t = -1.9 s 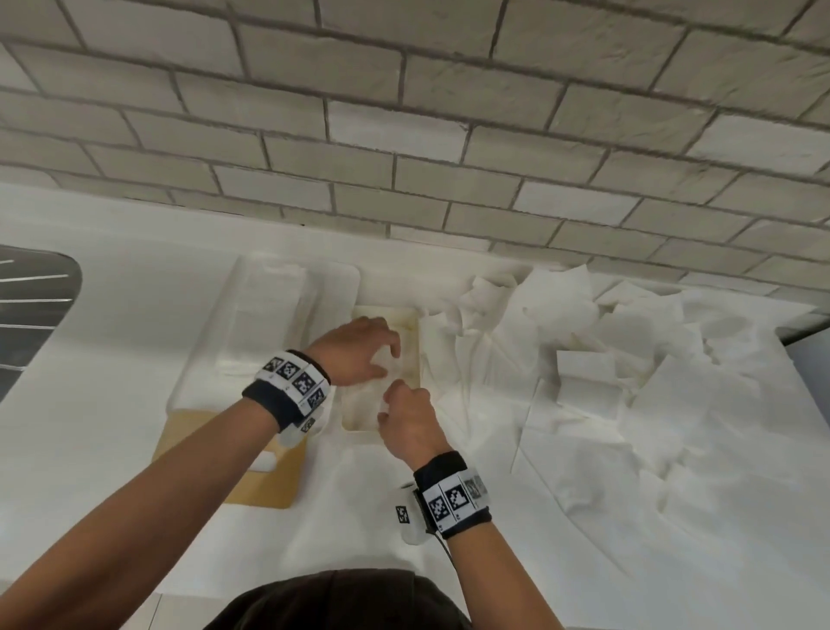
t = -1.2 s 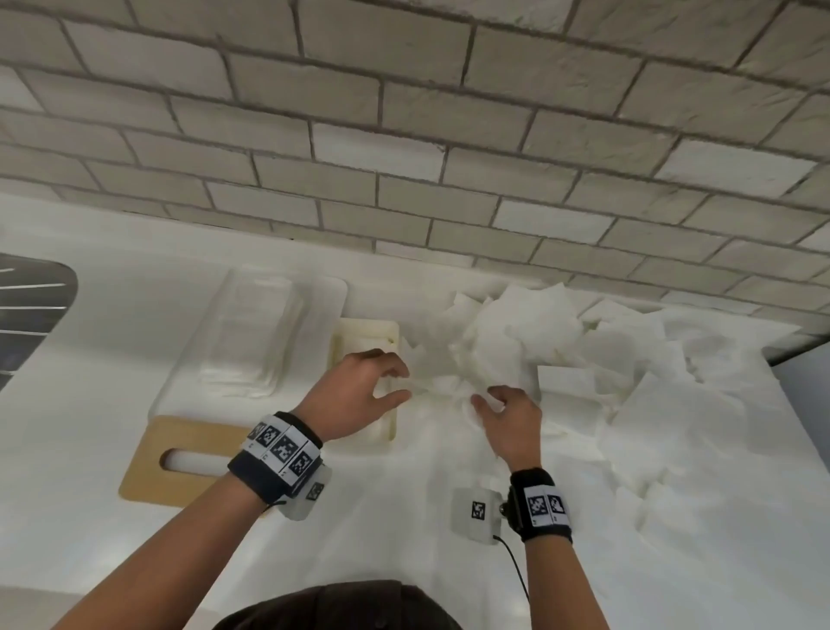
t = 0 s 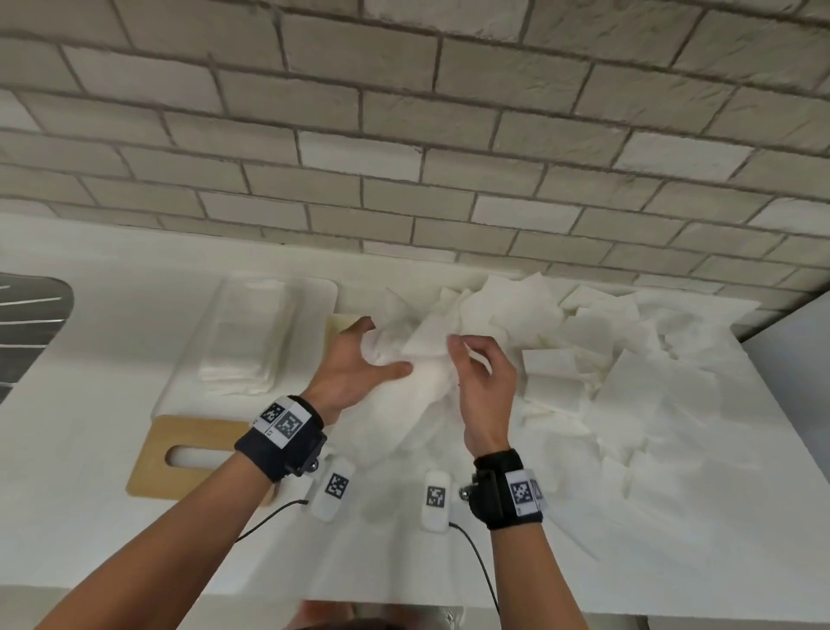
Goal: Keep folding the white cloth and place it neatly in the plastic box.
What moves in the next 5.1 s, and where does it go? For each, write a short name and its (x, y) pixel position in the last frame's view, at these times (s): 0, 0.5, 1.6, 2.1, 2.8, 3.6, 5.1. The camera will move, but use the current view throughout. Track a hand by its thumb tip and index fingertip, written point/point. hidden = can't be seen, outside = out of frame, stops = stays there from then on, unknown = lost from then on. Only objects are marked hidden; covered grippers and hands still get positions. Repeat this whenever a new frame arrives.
bunch of white tissues: (405, 387) (229, 398) (247, 353) (250, 341) (264, 377) (289, 317) (271, 317)
white tissue sheet: hidden (361, 343) (344, 394) hidden hidden hidden hidden
white tissue sheet: hidden (288, 415) (309, 348) (318, 329) (327, 339) (336, 394) (336, 394)
white tissue sheet: hidden hidden hidden hidden hidden (396, 349) (371, 340)
left hand: (416, 368)/(393, 343) (257, 371)/(251, 350) (248, 320)/(243, 313) (243, 311)/(252, 307) (251, 353)/(244, 349) (335, 340)/(326, 318) (325, 356)/(328, 320)
right hand: (456, 340)/(459, 345) (395, 307)/(406, 310) (347, 344)/(348, 338) (312, 338)/(309, 327) (359, 321)/(353, 316) (418, 332)/(426, 328) (374, 309)/(373, 314)

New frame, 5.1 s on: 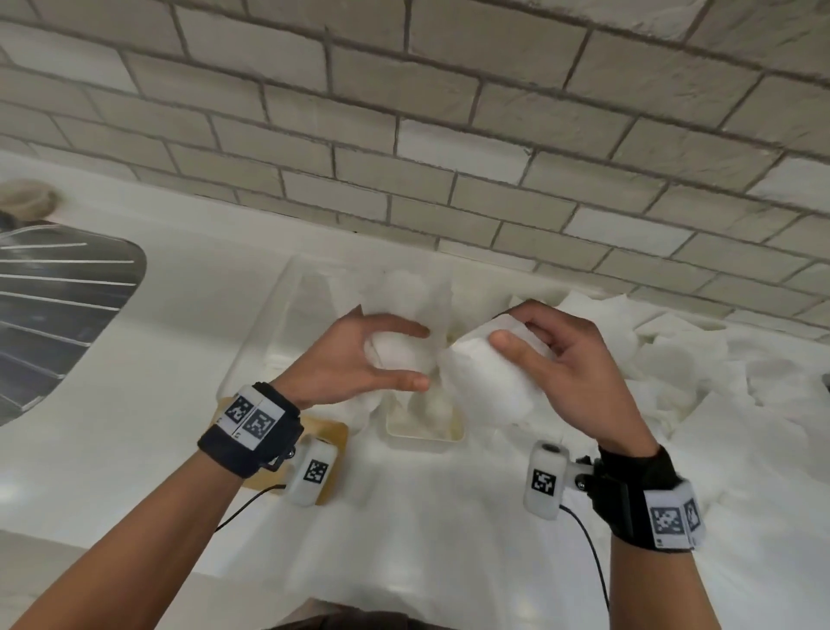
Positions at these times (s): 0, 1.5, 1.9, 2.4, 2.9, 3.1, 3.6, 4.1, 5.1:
bunch of white tissues: (389, 335) (338, 370) (351, 374) (346, 381) (357, 415) (361, 399) (360, 378) (342, 379) (335, 374)
white tissue sheet: (490, 372) (424, 401) hidden hidden hidden hidden hidden hidden hidden
white tissue sheet: hidden hidden (385, 383) (431, 365) (424, 372) (424, 365) (422, 366) (415, 383) (427, 411)
left hand: (427, 377)/(428, 335) (346, 369)/(323, 319) (389, 374)/(368, 327) (372, 351)/(353, 321) (397, 327)/(415, 352) (417, 346)/(412, 339) (402, 322)/(395, 318) (368, 374)/(356, 332) (360, 335)/(341, 335)
right hand: (496, 337)/(496, 344) (412, 393)/(399, 383) (377, 342)/(401, 342) (461, 344)/(467, 335) (464, 329)/(455, 336) (458, 334)/(453, 331) (460, 355)/(488, 324) (440, 390)/(438, 367) (447, 342)/(429, 328)

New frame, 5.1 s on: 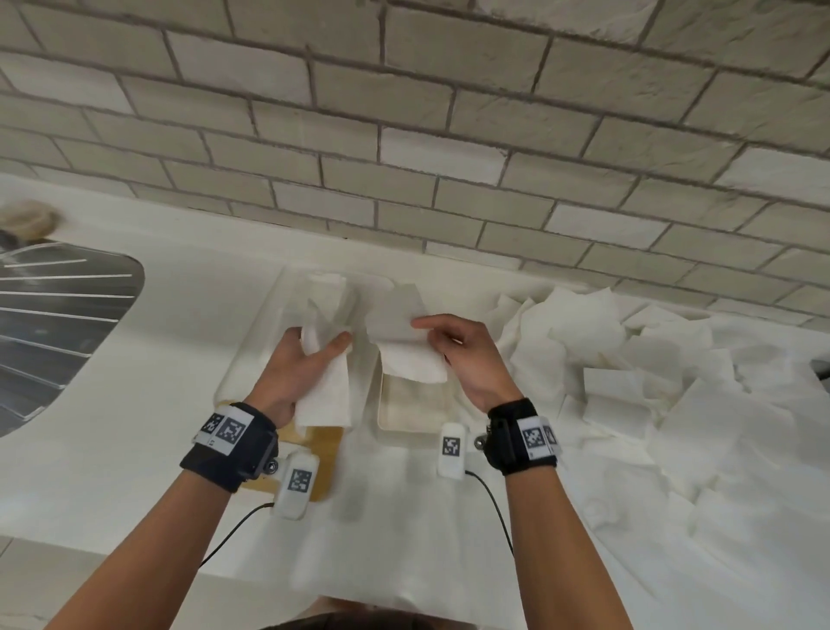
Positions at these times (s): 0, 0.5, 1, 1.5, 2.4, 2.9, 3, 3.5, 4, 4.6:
bunch of white tissues: (324, 368) (334, 372) (384, 361) (418, 366) (429, 388) hidden hidden hidden hidden hidden
white tissue sheet: (406, 338) (409, 380) hidden hidden hidden hidden hidden hidden hidden hidden
white tissue sheet: hidden hidden hidden (485, 349) (498, 356) (450, 381) (444, 385) (417, 381) (410, 380) (418, 353)
white tissue sheet: hidden hidden hidden hidden hidden hidden hidden hidden (464, 392) (493, 397)
left hand: (348, 331)/(331, 333) (328, 351)/(330, 337) (376, 332)/(385, 316) (402, 322)/(411, 320) (446, 363)/(434, 363) (433, 329)/(439, 306) (426, 332)/(432, 303) (407, 329)/(420, 321) (427, 319)/(419, 329) (468, 429)/(445, 401)
right hand: (432, 335)/(414, 322) (436, 387)/(426, 354) (411, 350)/(424, 320) (424, 388)/(425, 376) (513, 347)/(513, 346) (473, 370)/(480, 356) (457, 388)/(466, 380) (443, 394)/(450, 395) (485, 386)/(493, 394) (526, 383)/(507, 346)

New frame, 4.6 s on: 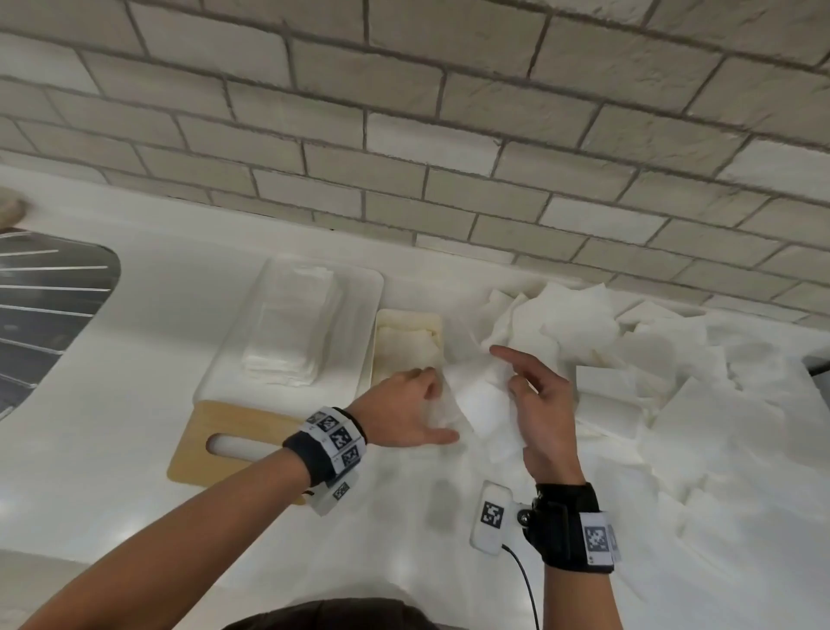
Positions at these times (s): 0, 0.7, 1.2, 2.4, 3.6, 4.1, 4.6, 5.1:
white tissue sheet: (482, 400) (407, 335) (397, 377) hidden hidden hidden hidden hidden
white tissue sheet: (447, 409) (331, 290) (347, 320) (412, 382) hidden hidden hidden hidden
white tissue sheet: hidden hidden hidden (478, 364) (417, 354) (417, 372) (443, 387) (443, 387)
large white tissue sheet: (601, 504) (601, 504) (601, 504) (601, 504) (601, 504) (601, 504) (606, 499) (592, 457)
left hand: (456, 434)/(433, 403) (295, 284)/(278, 280) (324, 300)/(351, 310) (393, 429)/(416, 373) (416, 306)/(424, 285) (400, 413)/(418, 361) (451, 388)/(452, 359) (561, 451)/(546, 415)
right hand: (516, 386)/(497, 348) (414, 353)/(430, 299) (420, 392)/(424, 355) (468, 389)/(468, 378) (437, 398)/(447, 387) (423, 407)/(439, 388) (562, 472)/(563, 452) (551, 394)/(563, 392)

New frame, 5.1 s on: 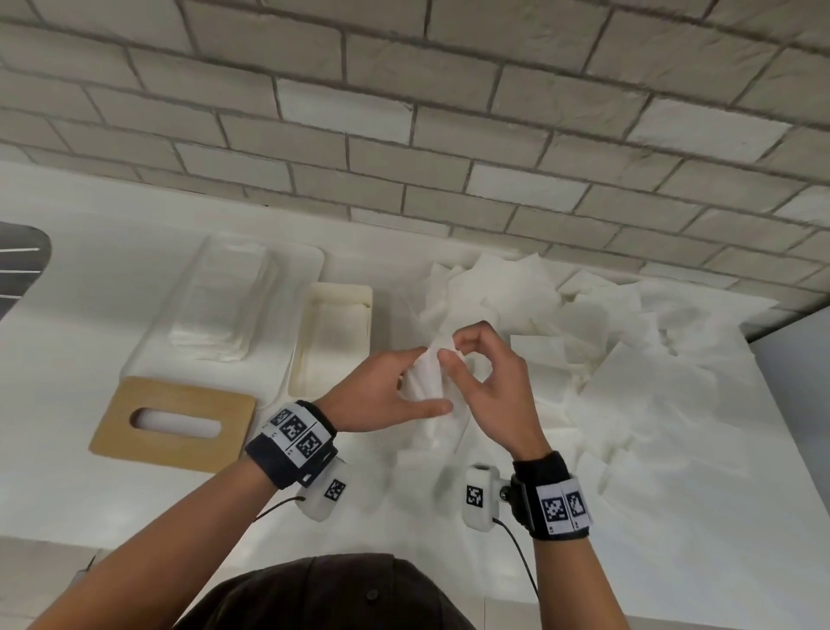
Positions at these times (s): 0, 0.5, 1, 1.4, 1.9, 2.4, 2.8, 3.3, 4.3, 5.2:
large white tissue sheet: (431, 396) (353, 334) (252, 378) (212, 341) (263, 337) (314, 319) (314, 319) (314, 319) hidden hidden
white tissue sheet: hidden hidden hidden hidden (457, 331) (457, 331) (448, 348) (407, 330) (324, 338) hidden
white tissue sheet: hidden hidden hidden hidden hidden hidden hidden hidden (189, 303) (329, 315)
left hand: (453, 407)/(446, 374) (359, 331)/(360, 308) (266, 325)/(283, 333) (289, 319)/(305, 302) (336, 349)/(344, 323) (341, 351)/(348, 315) (406, 335)/(392, 330) (404, 308)/(388, 265) (210, 287)/(208, 280) (319, 273)/(321, 235)
right hand: (445, 352)/(455, 349) (424, 349)/(409, 336) (406, 384)/(390, 373) (352, 391)/(341, 370) (322, 372)/(333, 354) (440, 370)/(452, 342) (460, 356)/(461, 340) (449, 329)/(446, 325) (344, 350)/(359, 296) (343, 352)/(343, 339)

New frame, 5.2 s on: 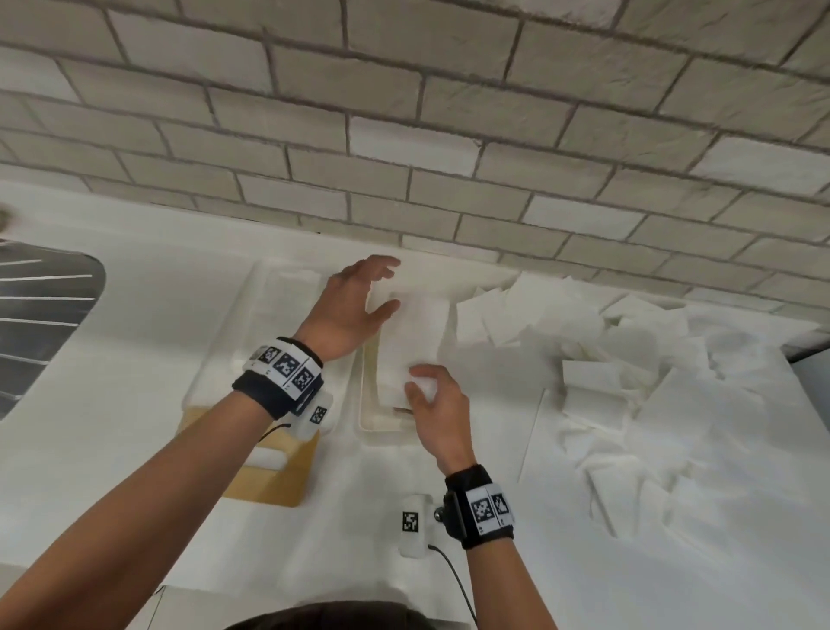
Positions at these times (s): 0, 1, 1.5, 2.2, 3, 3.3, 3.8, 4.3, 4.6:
white tissue sheet: (410, 348) (435, 373) (435, 373) (435, 373) hidden hidden hidden hidden hidden
folded white tissue: (597, 408) (604, 400) (592, 399) (574, 364) (394, 365) (396, 376) (405, 387) (398, 374) (398, 374)
left hand: (397, 305)/(398, 268) (491, 384)/(487, 362) (598, 417)/(608, 381) (585, 354)/(572, 346) (373, 319)/(370, 301) (395, 361)/(402, 358) (380, 407)/(417, 371) (510, 405)/(509, 402) (567, 476)/(521, 442)
right hand: (416, 383)/(414, 369) (601, 410)/(615, 391) (628, 381)/(620, 377) (616, 361)/(597, 346) (402, 404)/(400, 391) (396, 407)/(406, 388) (347, 431)/(379, 433) (598, 467)/(590, 454) (614, 500)/(616, 489)

